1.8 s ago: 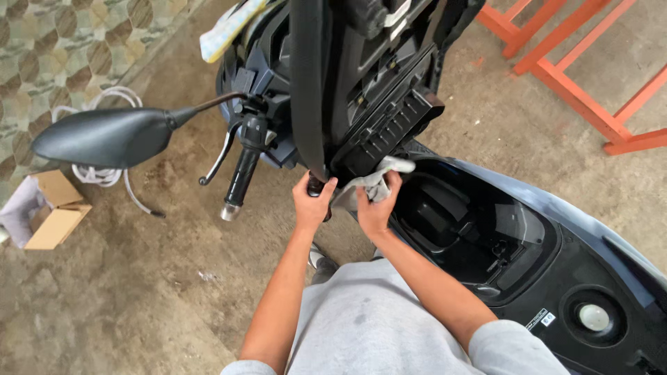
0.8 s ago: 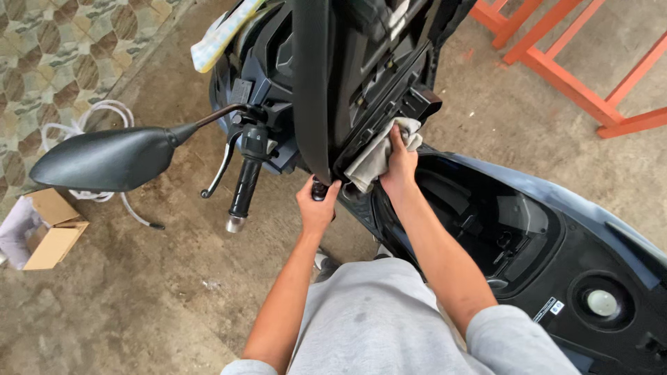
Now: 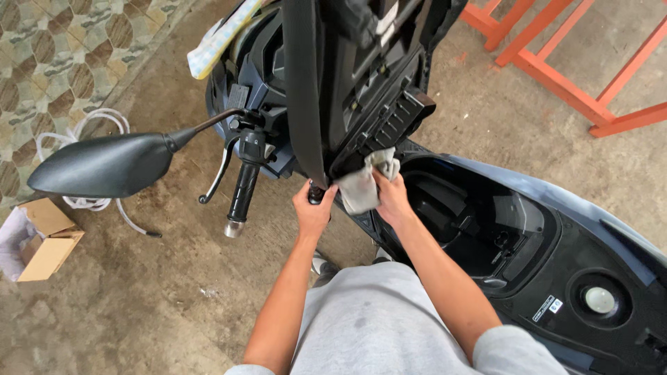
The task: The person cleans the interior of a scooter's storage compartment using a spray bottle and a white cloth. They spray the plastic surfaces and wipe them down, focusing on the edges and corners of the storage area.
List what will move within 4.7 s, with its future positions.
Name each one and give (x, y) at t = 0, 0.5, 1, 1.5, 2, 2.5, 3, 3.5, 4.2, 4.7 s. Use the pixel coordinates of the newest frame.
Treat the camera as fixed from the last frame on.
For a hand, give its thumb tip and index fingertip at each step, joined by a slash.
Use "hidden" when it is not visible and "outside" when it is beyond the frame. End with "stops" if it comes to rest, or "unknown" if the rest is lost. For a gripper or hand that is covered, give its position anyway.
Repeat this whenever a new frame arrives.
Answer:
white cleaning cloth: (365, 183) (362, 179) (363, 177) (367, 191) (363, 169) (363, 169) (367, 178) (367, 169) (380, 145) (373, 153)
right hand: (371, 168)/(372, 163) (352, 172)/(355, 168) (353, 171)/(356, 169) (365, 185)/(366, 182) (365, 146)/(367, 145) (364, 147)/(363, 149) (379, 158)/(379, 157) (374, 144)/(371, 144) (391, 118)/(392, 122) (382, 126)/(378, 127)

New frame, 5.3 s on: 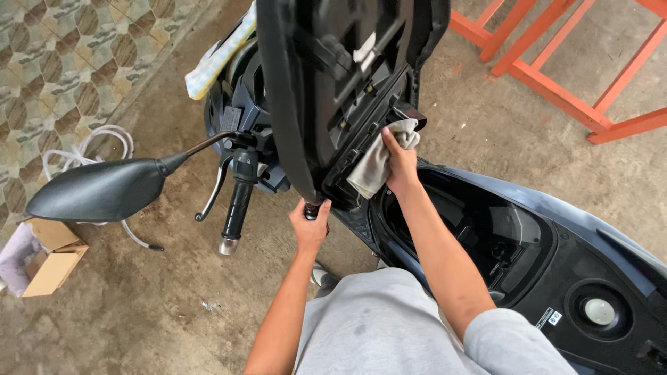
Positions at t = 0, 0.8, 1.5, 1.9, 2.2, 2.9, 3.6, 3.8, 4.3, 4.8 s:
white cleaning cloth: (377, 158) (376, 159) (380, 150) (380, 150) (385, 155) (390, 151) (402, 158) (396, 158) (441, 134) (402, 127)
right hand: (387, 133)/(388, 133) (383, 136)/(381, 134) (386, 128)/(387, 125) (387, 124)/(386, 123) (395, 136)/(398, 131) (399, 128)/(401, 130) (414, 146)/(412, 144) (405, 143)/(399, 146) (419, 155)/(431, 134) (387, 143)/(387, 129)

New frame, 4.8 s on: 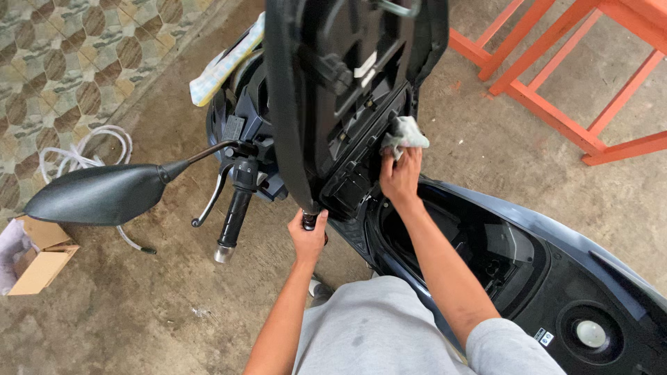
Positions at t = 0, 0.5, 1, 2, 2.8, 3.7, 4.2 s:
white cleaning cloth: (405, 135) (423, 109) (426, 133) (420, 102) (409, 93) (355, 168) (393, 148)
right hand: (389, 150)/(391, 137) (408, 113)/(410, 119) (436, 119)/(430, 125) (401, 122)/(403, 110) (391, 107)/(389, 105) (344, 195)/(339, 186) (389, 161)/(385, 152)

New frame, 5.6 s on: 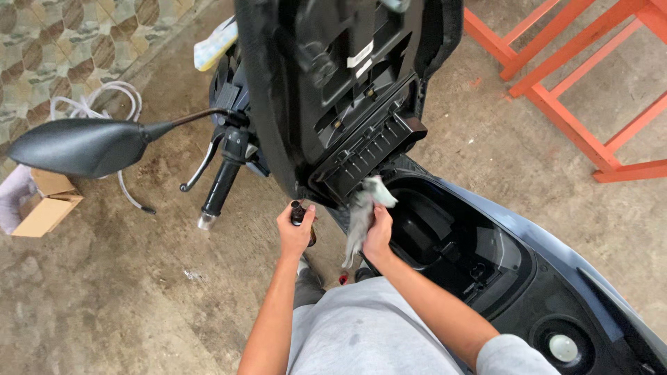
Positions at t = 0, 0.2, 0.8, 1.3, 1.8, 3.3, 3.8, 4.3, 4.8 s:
white cleaning cloth: (364, 208) (359, 208) (339, 204) (345, 216) (350, 207) (349, 202) (337, 225) (325, 201) (332, 207)
left hand: (313, 208)/(309, 207) (317, 211)/(309, 199) (316, 210)/(311, 186) (316, 211)/(311, 189) (321, 210)/(314, 191) (324, 220)/(318, 205) (322, 214)/(307, 190) (313, 213)/(310, 191) (315, 217)/(313, 192)
right hand: (376, 208)/(369, 194) (357, 223)/(350, 205) (342, 204)/(346, 196) (356, 221)/(361, 215) (350, 210)/(356, 205) (358, 208)/(362, 202) (347, 223)/(356, 217) (320, 220)/(313, 204) (335, 221)/(330, 208)

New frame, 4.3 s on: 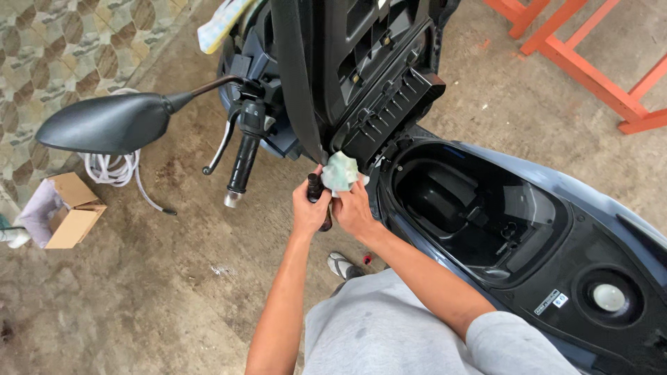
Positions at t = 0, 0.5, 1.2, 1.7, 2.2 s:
white cleaning cloth: (341, 173) (347, 180) (367, 185) (351, 192) (355, 183)
right hand: (337, 194)/(329, 176) (352, 194)/(346, 181) (369, 198)/(366, 187) (362, 201)/(360, 191) (364, 199)/(361, 188)

